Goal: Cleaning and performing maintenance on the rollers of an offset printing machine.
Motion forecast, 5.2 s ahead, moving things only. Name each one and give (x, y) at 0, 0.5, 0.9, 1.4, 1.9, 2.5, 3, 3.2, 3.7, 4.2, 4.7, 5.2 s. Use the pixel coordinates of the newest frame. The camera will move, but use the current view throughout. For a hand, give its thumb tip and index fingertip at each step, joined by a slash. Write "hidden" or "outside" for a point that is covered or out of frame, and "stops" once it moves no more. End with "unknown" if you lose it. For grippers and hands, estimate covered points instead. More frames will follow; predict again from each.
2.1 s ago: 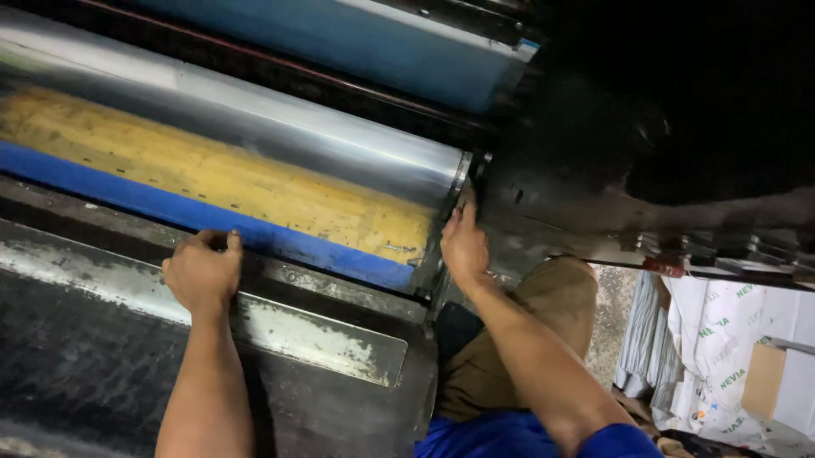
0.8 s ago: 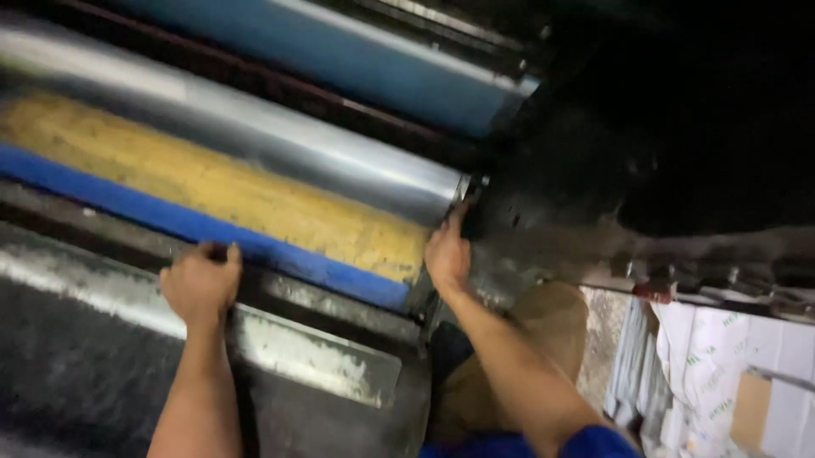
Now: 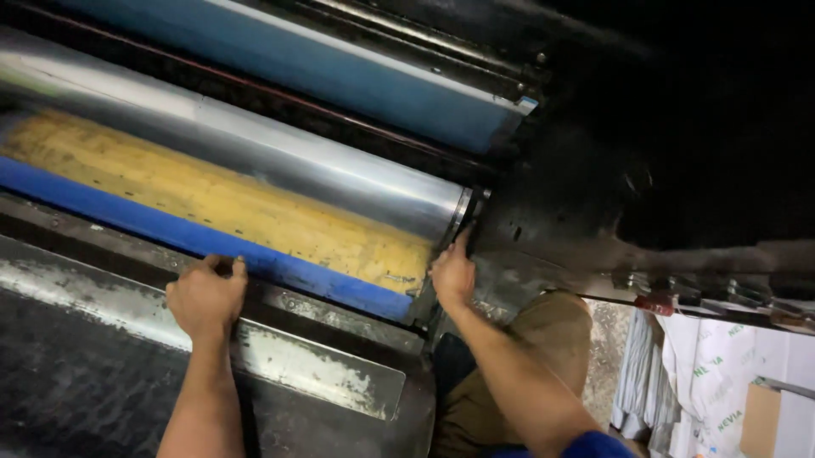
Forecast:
small metal scraper blade: (456, 237) (457, 227) (457, 225) (458, 233) (464, 209) (462, 212) (468, 222) (469, 243) (463, 246) (454, 223) (455, 223) (458, 231)
left hand: (241, 259)/(225, 262) (240, 257)/(224, 260) (240, 259)/(222, 261) (242, 263)/(226, 265) (243, 266)/(223, 267) (361, 199)/(293, 145) (380, 192)/(288, 142) (379, 192)/(284, 144) (378, 197)/(288, 146) (196, 246)/(147, 231) (172, 266)/(153, 265) (178, 258)/(155, 261)
right hand: (442, 253)/(465, 225) (439, 249)/(468, 222) (439, 242)/(455, 219) (440, 258)/(470, 225) (450, 221)/(472, 197) (447, 224)/(467, 202) (454, 233)/(472, 204) (451, 258)/(478, 224) (449, 258)/(469, 235) (443, 243)/(463, 216) (441, 235)/(461, 213) (440, 249)/(464, 223)

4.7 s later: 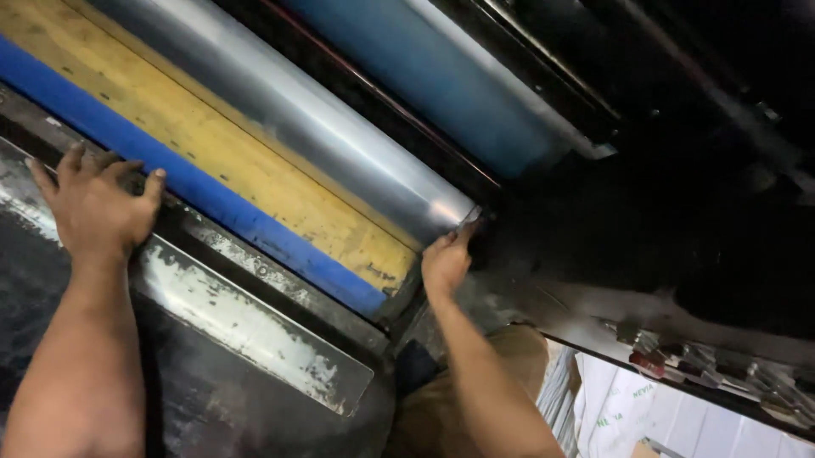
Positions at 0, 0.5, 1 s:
left hand: (157, 179)/(133, 171) (165, 173)/(136, 168) (133, 161)/(117, 154)
right hand: (449, 234)/(474, 218) (443, 248)/(474, 229) outside

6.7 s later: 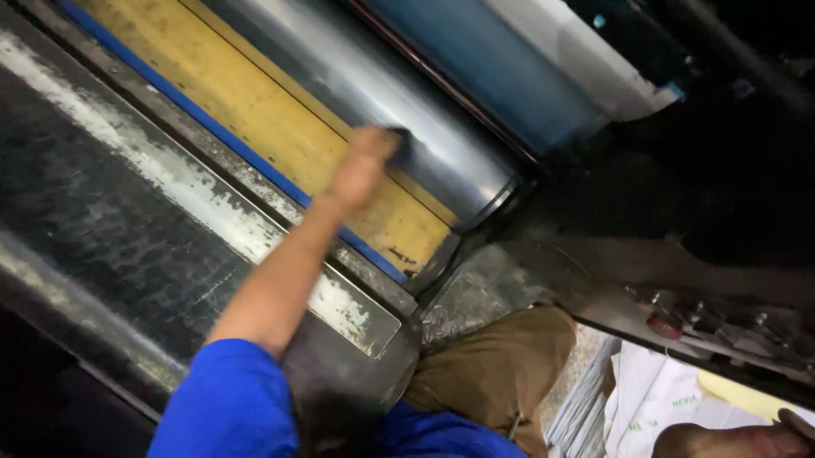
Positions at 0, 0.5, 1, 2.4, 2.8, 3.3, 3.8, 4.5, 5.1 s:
small metal scraper blade: hidden (479, 202) (473, 200) (489, 188) (487, 188) (481, 195) stops
black rag: (396, 145) (249, 107) (244, 110) (253, 104) (253, 105) (248, 110) (250, 110) (249, 112) (252, 102)
left hand: (374, 165)/(391, 139) (244, 122)/(244, 96) (235, 125)/(234, 103) (240, 118)/(241, 98) stops

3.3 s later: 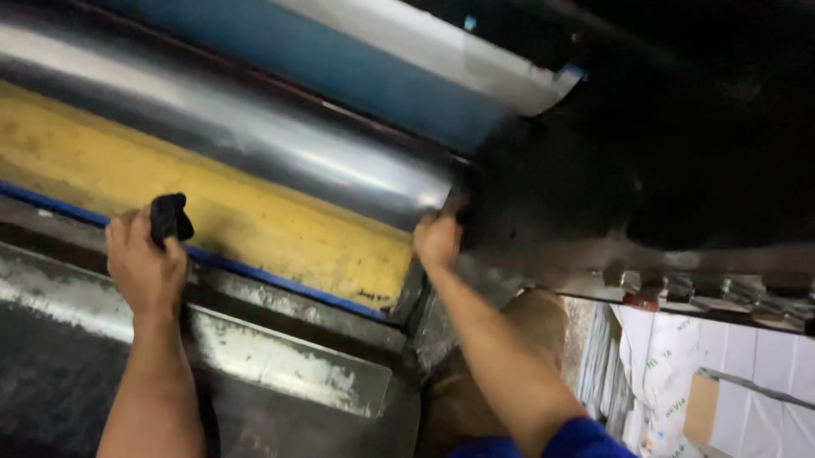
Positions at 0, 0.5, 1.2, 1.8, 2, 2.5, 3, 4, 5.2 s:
small metal scraper blade: (450, 206) (448, 214) (452, 207) (450, 212) (446, 222) (446, 220) (450, 226) (450, 232) (452, 209)
right hand: (430, 215)/(451, 202) (428, 229)/(462, 205) (434, 217)/(452, 206) (430, 233)/(447, 214) (428, 236)/(460, 214) (428, 233)/(456, 208) (429, 237)/(461, 208) (433, 251)/(461, 225) (431, 218)/(436, 214)

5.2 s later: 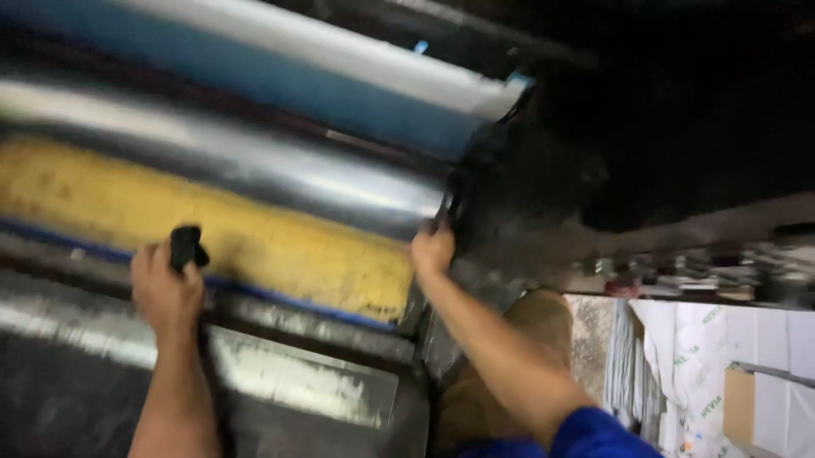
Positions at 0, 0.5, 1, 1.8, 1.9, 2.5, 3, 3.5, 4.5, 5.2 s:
small metal scraper blade: (439, 219) (440, 212) (442, 217) (442, 214) (437, 236) (437, 231) (430, 234) (434, 238) (438, 224) (437, 229)
right hand: (421, 230)/(425, 226) (421, 229)/(426, 223) (425, 239)/(441, 222) (425, 231)/(431, 230) (425, 245)/(436, 225) (424, 251)/(446, 224) (419, 240)/(411, 240) (415, 247)/(435, 223) (418, 235)/(424, 229) (418, 234)/(424, 221)

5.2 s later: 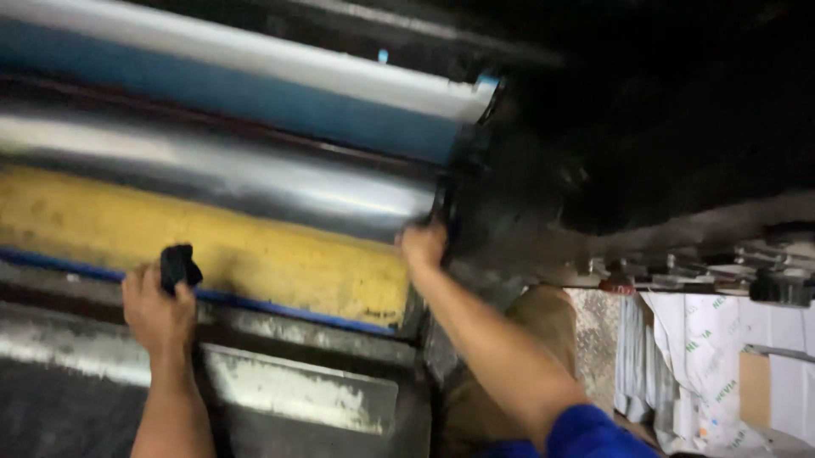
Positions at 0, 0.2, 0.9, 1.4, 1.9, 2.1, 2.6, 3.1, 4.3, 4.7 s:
small metal scraper blade: (434, 220) (431, 231) (433, 222) (435, 220) (434, 233) (435, 222) (433, 229) (438, 230) (460, 289) (438, 234)
black rag: (180, 268) (181, 269) (176, 274) (177, 257) (177, 265) (179, 262) (181, 266) (181, 263) (429, 237) (214, 270)
left hand: (180, 283)/(166, 265) (177, 282)/(165, 266) (177, 282)/(163, 267) (173, 277)/(158, 264) (174, 273)/(160, 259) (177, 281)/(163, 264) (179, 278)/(167, 260) (178, 276)/(164, 258) (417, 261)/(429, 233) (231, 283)/(216, 268)
right hand: (415, 226)/(421, 213) (407, 212)/(410, 216) (417, 222)/(425, 206) (423, 219)/(430, 212) (420, 243)/(432, 215) (420, 235)/(429, 218) (422, 235)/(434, 211) (421, 237)/(434, 218) (459, 310)/(463, 276) (420, 244)/(433, 225)

